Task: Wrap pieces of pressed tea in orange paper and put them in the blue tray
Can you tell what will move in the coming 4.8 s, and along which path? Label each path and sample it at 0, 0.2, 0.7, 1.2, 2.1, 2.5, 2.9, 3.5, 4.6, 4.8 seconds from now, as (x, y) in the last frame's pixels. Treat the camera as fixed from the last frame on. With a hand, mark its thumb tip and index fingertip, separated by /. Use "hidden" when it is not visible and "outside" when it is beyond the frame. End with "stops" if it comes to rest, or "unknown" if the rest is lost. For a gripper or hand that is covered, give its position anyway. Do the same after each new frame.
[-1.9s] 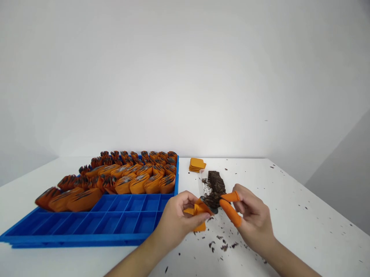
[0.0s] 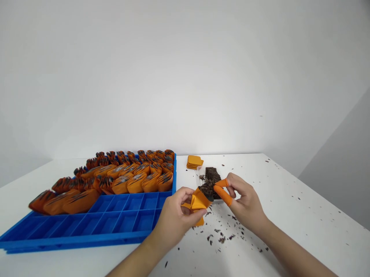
orange paper wrapper: (198, 201) (199, 200) (199, 200) (200, 200) (199, 206) (196, 215) (195, 201) (11, 210) (20, 204) (30, 201)
dark pressed tea piece: (207, 189) (207, 189) (205, 191) (206, 192) (206, 200) hidden hidden hidden hidden hidden
left hand: (206, 209)/(202, 198) (206, 208)/(203, 193) (204, 206)/(198, 187) (208, 207)/(204, 185) (208, 214)/(206, 199) (208, 220)/(212, 207) (194, 202)/(202, 200) (27, 208)/(29, 208) (31, 198)/(28, 204) (41, 196)/(38, 200)
right hand: (217, 186)/(235, 199) (218, 187)/(237, 199) (213, 191)/(225, 203) (210, 207)/(211, 199) (210, 211)/(215, 210) (210, 210)/(214, 210) (207, 217)/(211, 202) (209, 208)/(216, 206) (211, 211)/(219, 211) (211, 211)/(217, 211)

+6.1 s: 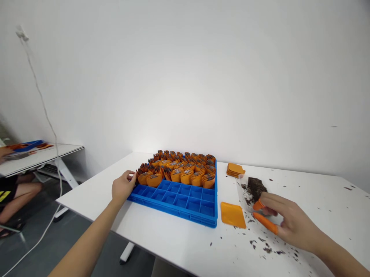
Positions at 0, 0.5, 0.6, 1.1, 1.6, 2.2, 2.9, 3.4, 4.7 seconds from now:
orange paper wrapper: (233, 215) (233, 215) (233, 215) (238, 215) (240, 210) (251, 212) (253, 223) (244, 217) (258, 225)
left hand: (137, 173)/(136, 174) (138, 169)/(137, 178) (144, 167)/(141, 174) (241, 227)/(239, 214) (234, 210)/(237, 214) (247, 215)/(252, 208) (252, 223)/(262, 223) (255, 222)/(249, 221) (253, 225)/(267, 224)
right hand: (255, 214)/(259, 214) (257, 214)/(262, 216) (257, 213)/(265, 217) (259, 202)/(262, 211) (247, 218)/(249, 206) (266, 216)/(266, 216) (252, 218)/(259, 222) (266, 203)/(272, 202) (253, 213)/(264, 224)

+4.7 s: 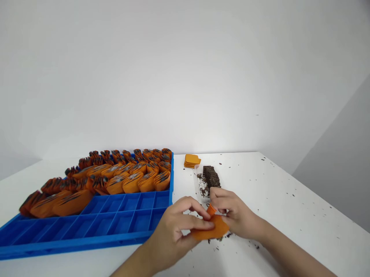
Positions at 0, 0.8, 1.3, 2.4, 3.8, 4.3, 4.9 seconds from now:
orange paper wrapper: (212, 229) (206, 228) (205, 225) (196, 210) (192, 208) stops
dark pressed tea piece: hidden hidden hidden (199, 204) (200, 194) (193, 193) (196, 199)
left hand: (207, 231)/(219, 228) (206, 231)/(201, 237) (204, 230)/(205, 229) (205, 214)/(200, 207) (200, 209)/(197, 206) (203, 211)/(197, 204) (201, 212)/(198, 207)
right hand: (207, 215)/(217, 222) (219, 192)/(221, 195) (217, 194)/(220, 196) (207, 200)/(226, 214) (207, 196)/(215, 210) (202, 195)/(211, 209) (206, 205)/(201, 197)

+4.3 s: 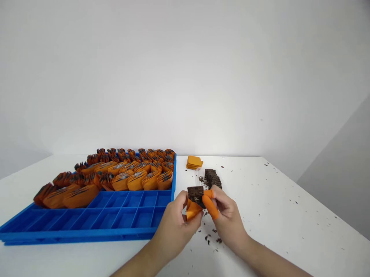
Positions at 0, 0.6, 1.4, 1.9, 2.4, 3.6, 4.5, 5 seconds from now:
orange paper wrapper: (194, 209) (194, 207) (197, 203) (201, 210) (199, 209) (201, 212) (200, 210) (199, 214)
dark pressed tea piece: (195, 192) (198, 198) (205, 196) (209, 204) hidden hidden hidden hidden
left hand: (204, 211)/(199, 204) (203, 211)/(199, 207) (206, 211)/(202, 204) (206, 219)/(206, 211) (201, 215)/(201, 210) (201, 213)/(200, 214) (196, 213)/(201, 213) (196, 219)/(204, 211)
right hand: (204, 195)/(212, 210) (207, 205)/(203, 196) (206, 207)/(213, 204) (209, 217)/(214, 207) (203, 215)/(210, 206) (221, 200)/(210, 206) (203, 213)/(209, 209) (206, 212)/(212, 213)

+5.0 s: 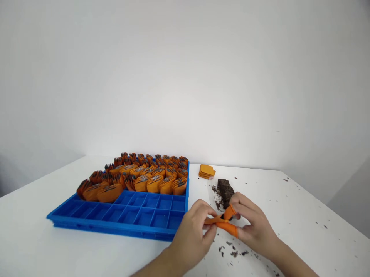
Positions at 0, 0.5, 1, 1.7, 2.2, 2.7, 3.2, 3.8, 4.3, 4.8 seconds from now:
orange paper wrapper: (213, 221) (216, 218) (215, 218) (216, 221) (164, 211) (44, 204) (74, 189) (77, 184) (79, 191) (77, 194)
left hand: (210, 226)/(218, 219) (214, 227)/(222, 219) (213, 225)/(220, 222) (216, 226)/(220, 225) (164, 209)/(166, 206) (49, 196)/(45, 196) (77, 185)/(70, 190) (85, 181)/(81, 180) (91, 184)/(88, 184) (85, 181)/(81, 180)
right hand: (221, 219)/(227, 221) (221, 217)/(228, 218) (222, 216)/(226, 220) (224, 218)/(227, 225) (239, 207)/(236, 192) (231, 212)/(226, 196) (227, 215)/(224, 201) (225, 220)/(233, 223) (225, 225)/(227, 225) (226, 225)/(227, 227)

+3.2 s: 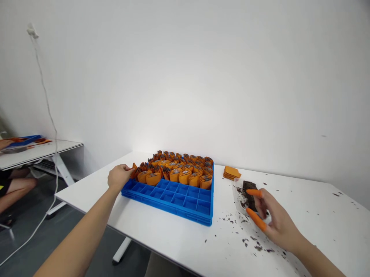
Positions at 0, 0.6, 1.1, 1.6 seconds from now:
left hand: (134, 169)/(131, 172) (138, 167)/(135, 166) (141, 170)/(139, 170) (138, 167)/(135, 166)
right hand: (250, 207)/(248, 195) (248, 211)/(256, 215) (248, 215)/(251, 216) (249, 215)/(250, 217)

